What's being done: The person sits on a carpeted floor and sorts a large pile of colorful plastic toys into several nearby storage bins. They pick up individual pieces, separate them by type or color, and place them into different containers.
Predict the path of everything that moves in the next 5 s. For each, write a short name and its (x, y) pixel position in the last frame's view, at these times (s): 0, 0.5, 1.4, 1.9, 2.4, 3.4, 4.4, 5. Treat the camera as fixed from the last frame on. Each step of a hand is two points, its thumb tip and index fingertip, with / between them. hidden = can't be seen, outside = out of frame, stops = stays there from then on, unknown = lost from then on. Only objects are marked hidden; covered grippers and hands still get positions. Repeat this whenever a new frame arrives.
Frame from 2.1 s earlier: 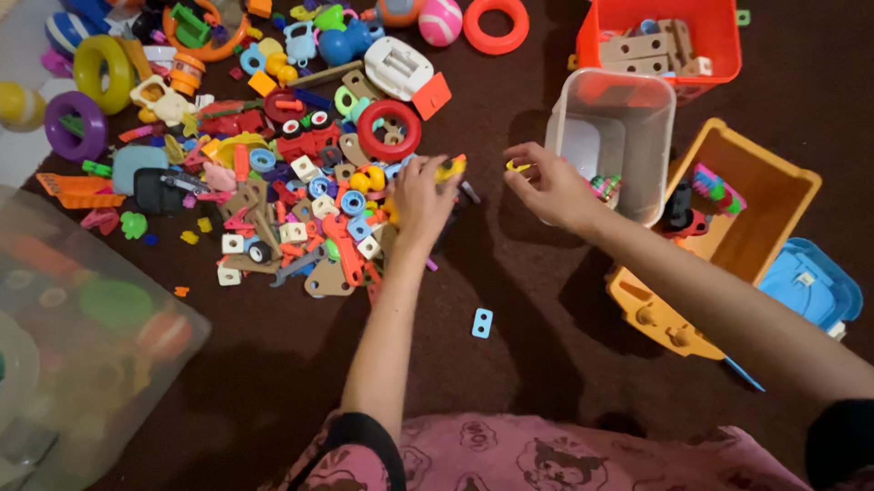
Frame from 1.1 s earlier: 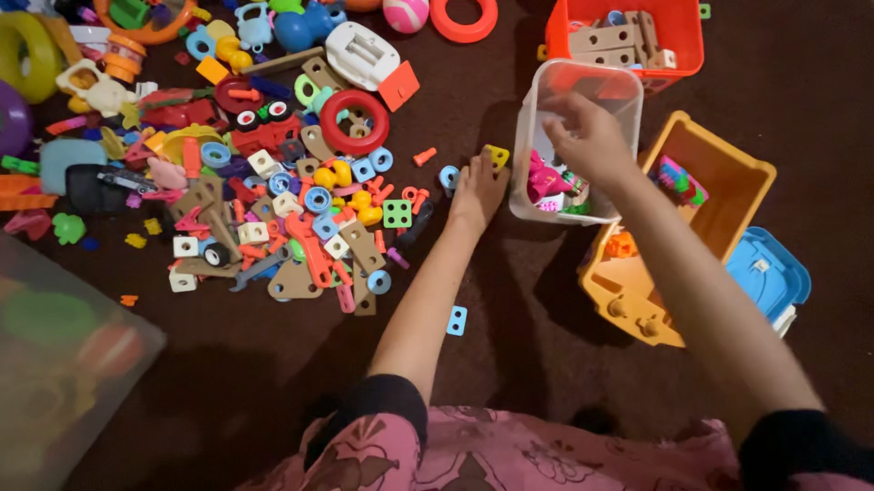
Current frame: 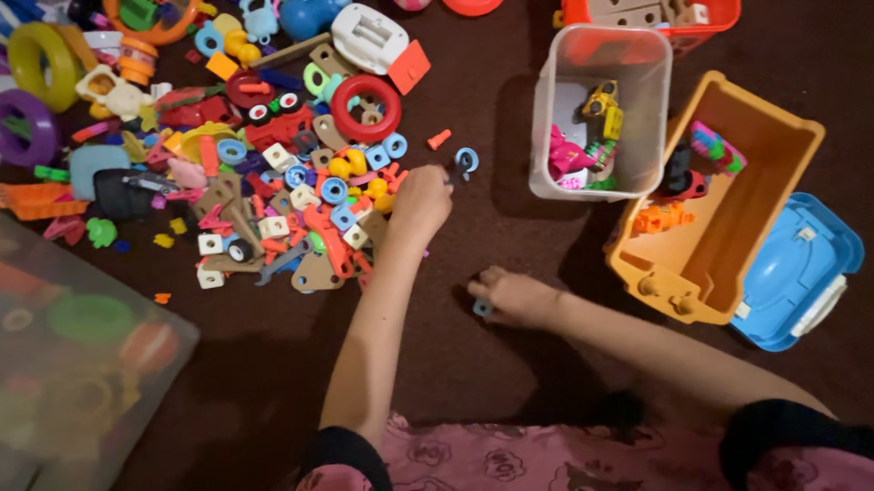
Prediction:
red box with white lid: (649, 11) (649, 11) (649, 11) (649, 11) (649, 11) (491, 31) (490, 39) (490, 39)
light blue two-hole plate: (483, 306) (566, 117) (568, 128) stops
tan strip with holes: (377, 229) (377, 229) (408, 255) (424, 268) outside hidden hidden hidden
white cube block: hidden hidden hidden (311, 191) (366, 199) (328, 176) (449, 23) hidden
left hand: (448, 188)/(445, 185) (544, 133)/(531, 103) (337, 214)/(334, 204) (383, 235)/(380, 204) (363, 211)/(358, 177) (338, 182)/(337, 162) (427, 24)/(440, 14) (382, 156)/(381, 144)
right hand: (489, 320)/(472, 293) (554, 116)/(551, 120) (372, 269)/(402, 237) (407, 233)/(407, 213) outside (429, 64)/(444, 62) (479, 11)/(466, 17) (405, 156)/(396, 128)

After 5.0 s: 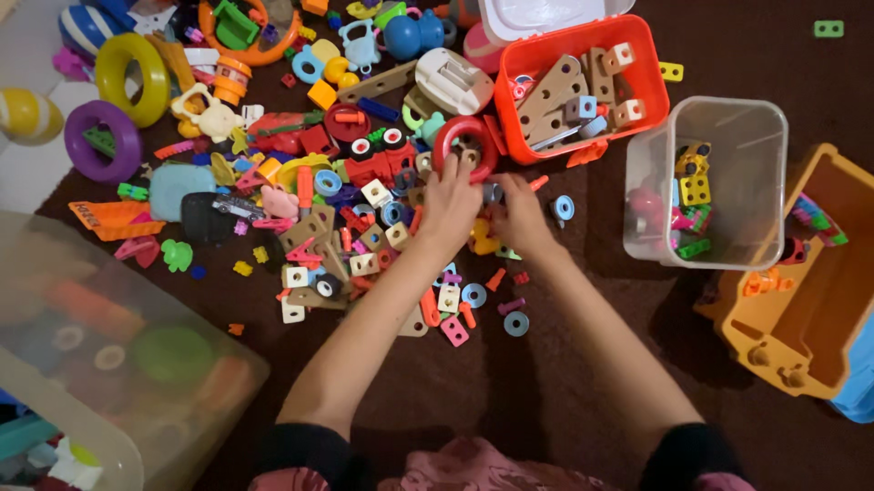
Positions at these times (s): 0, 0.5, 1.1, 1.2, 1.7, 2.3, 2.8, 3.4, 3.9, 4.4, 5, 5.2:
light blue washer: (563, 207) (563, 207) (567, 209) (576, 183) hidden hidden hidden hidden hidden hidden hidden hidden
light blue washer: (516, 323) (516, 323) (516, 323) (516, 323) (499, 340) (473, 255) (491, 191) (513, 112) (499, 96) hidden hidden hidden
white cube block: (449, 297) (449, 297) (449, 297) (449, 297) (449, 297) (449, 297) (449, 297) (449, 297) (449, 297) (449, 297) (447, 296) (481, 272)
left hand: (467, 201)/(467, 190) (533, 127)/(518, 133) (519, 258)/(521, 234) (508, 266)/(515, 233) (500, 344)/(501, 303) (476, 249)/(467, 242) (387, 222)/(384, 211) (380, 200)/(364, 192) (485, 192)/(480, 167) (373, 282)/(379, 262) (389, 242)/(382, 208) (397, 219)/(386, 212)
right hand: (494, 205)/(490, 177) (576, 126)/(602, 103) (554, 216)/(563, 196) (557, 192)/(567, 174) (586, 175)/(586, 162) (495, 257)/(489, 236) (456, 177)/(459, 159) (525, 120)/(546, 102) (497, 162)/(470, 163) (527, 146)/(508, 138) (438, 321)/(418, 289) (484, 276)/(467, 260)

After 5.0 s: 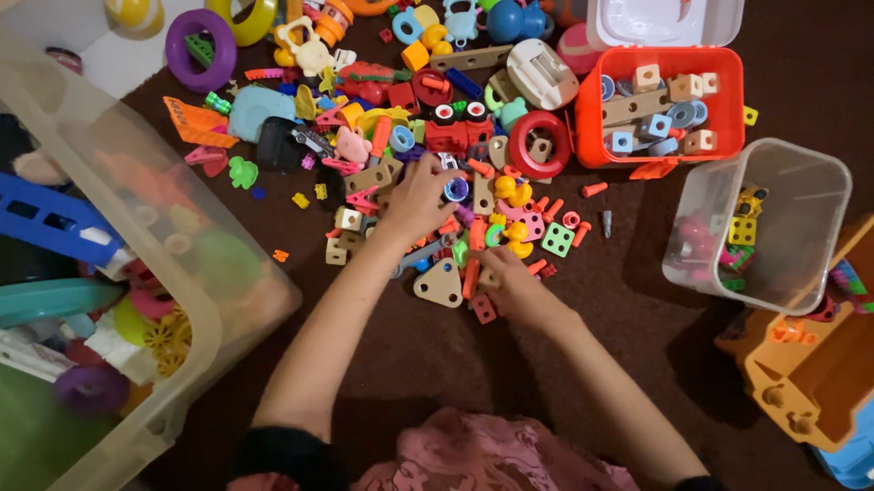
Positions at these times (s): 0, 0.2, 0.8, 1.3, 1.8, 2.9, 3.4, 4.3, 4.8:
dark red stacking ring: (539, 145) (539, 145) (539, 145) (539, 145) (539, 145) (539, 145) (539, 145) (539, 145) (579, 153)
white cube block: (489, 273) (529, 257) (540, 261) (571, 207) (656, 99) (656, 99) (656, 99) (656, 99) hidden
bunch of tan plates with holes: hidden hidden hidden hidden hidden (540, 204) (584, 233) (672, 184) outside
left hand: (453, 206)/(454, 171) (468, 184)/(456, 176) (517, 201)/(524, 200) (537, 194)/(546, 173) (509, 193)/(519, 179) (528, 197)/(532, 191) (518, 167)/(522, 163) (533, 171)/(540, 159) (539, 173)/(572, 147)
right hand: (482, 293)/(470, 258) (538, 260)/(523, 241) (543, 232)/(523, 235) (606, 181)/(582, 171) (660, 133)/(638, 130) (525, 224)/(538, 195) (582, 237)/(578, 229) (678, 180)/(666, 170) outside

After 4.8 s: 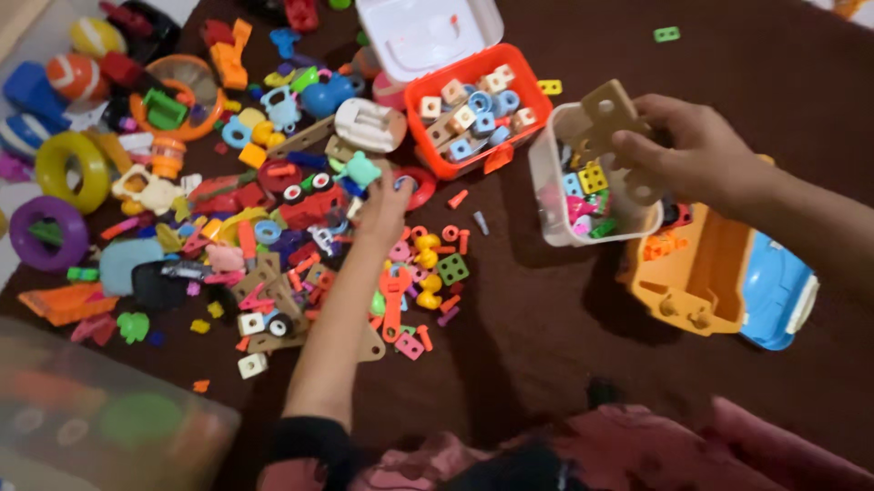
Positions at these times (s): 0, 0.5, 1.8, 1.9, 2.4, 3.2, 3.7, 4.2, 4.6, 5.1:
red toy tractor: (313, 202) (313, 202) (313, 202) (313, 202) (313, 202) (313, 202) (313, 202) (313, 202) (287, 205) (275, 233)
dark red stacking ring: (411, 187) (429, 231) (466, 238) (466, 238) (466, 238) (466, 238) (466, 238) (377, 264) stops
bunch of tan plates with holes: (615, 130) (551, 139) (597, 130) (590, 134) (565, 151) (554, 157) (528, 168) (435, 135) (471, 129) (469, 137)
left hand: (394, 214)/(408, 183) (394, 238)/(361, 186) (530, 178)/(533, 164) (514, 177)/(516, 163) (392, 187)/(393, 172) (533, 146)/(523, 139) (511, 169)/(520, 158) (388, 244)/(390, 233) (323, 236)/(299, 194) (306, 244)/(249, 210)
right hand: (619, 139)/(611, 123) (589, 136)/(572, 113) (650, 120)/(630, 114) (636, 124)/(617, 118) (599, 143)/(579, 141) (603, 144)/(578, 129) (570, 162)/(553, 155) (443, 156)/(423, 125) (431, 175)/(412, 136) (419, 175)/(404, 138)

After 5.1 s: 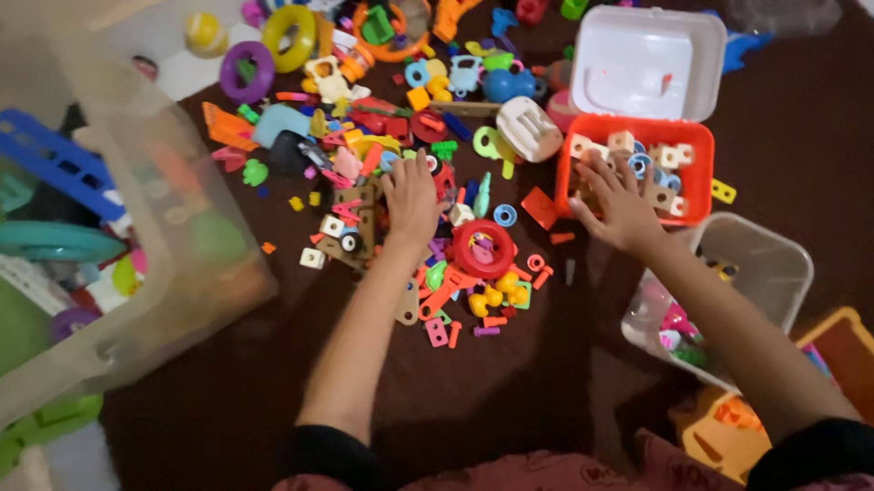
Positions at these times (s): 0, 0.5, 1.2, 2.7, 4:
red toy tractor: (426, 180) (153, 135) (165, 285) stops
white plastic toy body: (529, 130) (538, 134) (160, 105) (90, 359) (90, 359)
left hand: (441, 204)/(420, 150) (164, 178)/(79, 115) (13, 304)/outside (151, 263)/(108, 213) (396, 193)/(389, 179)
right hand: (574, 206)/(583, 166) (514, 172)/(529, 139) (113, 176)/(104, 144) (159, 217)/(166, 217) (553, 243)/(548, 254)

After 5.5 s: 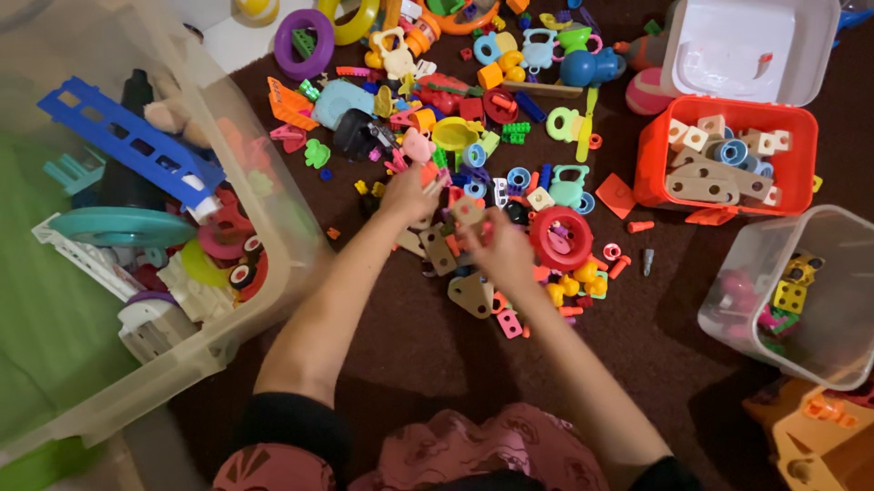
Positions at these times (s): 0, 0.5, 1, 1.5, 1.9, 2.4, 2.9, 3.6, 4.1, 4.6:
red box with white lid: (727, 157) (727, 157) (727, 157) (727, 157) (727, 157) (729, 161) (745, 146) (628, 32) (634, 38) (666, 61)
small clear plastic tub: (795, 296) (795, 296) (795, 296) (795, 296) (795, 296) (795, 296) (795, 296) (732, 300) (756, 275) (742, 285)
orange-red stacking ring: hidden hidden hidden hidden hidden hidden hidden (725, 99) (725, 99) (746, 124)
orange-red square tile: (616, 195) (616, 195) (616, 195) (616, 195) (616, 195) (616, 195) (616, 195) (621, 201) (585, 214) (585, 214)
bunch of long tan strips: (417, 218) (413, 156) (479, 170) (703, 171) outside outside outside stops
orange-handled toy screwdriver: hidden (388, 119) (590, 122) outside outside outside stops
left hand: (436, 197)/(422, 162) (428, 136)/(396, 115) (484, 136)/(478, 141) (665, 129)/(653, 138) (689, 129)/(702, 132) (665, 141)/(649, 121) (665, 162)/(677, 140) (553, 89)/(558, 67) (558, 96)/(564, 75) (585, 101)/(591, 75)
right hand: (464, 231)/(484, 221) (427, 236)/(436, 221) (702, 179)/(709, 141) (744, 166)/(774, 153) (806, 132)/(801, 132) (755, 190)/(758, 121) outside (621, 219)/(618, 217) (676, 137)/(671, 120) (724, 163)/(731, 142)

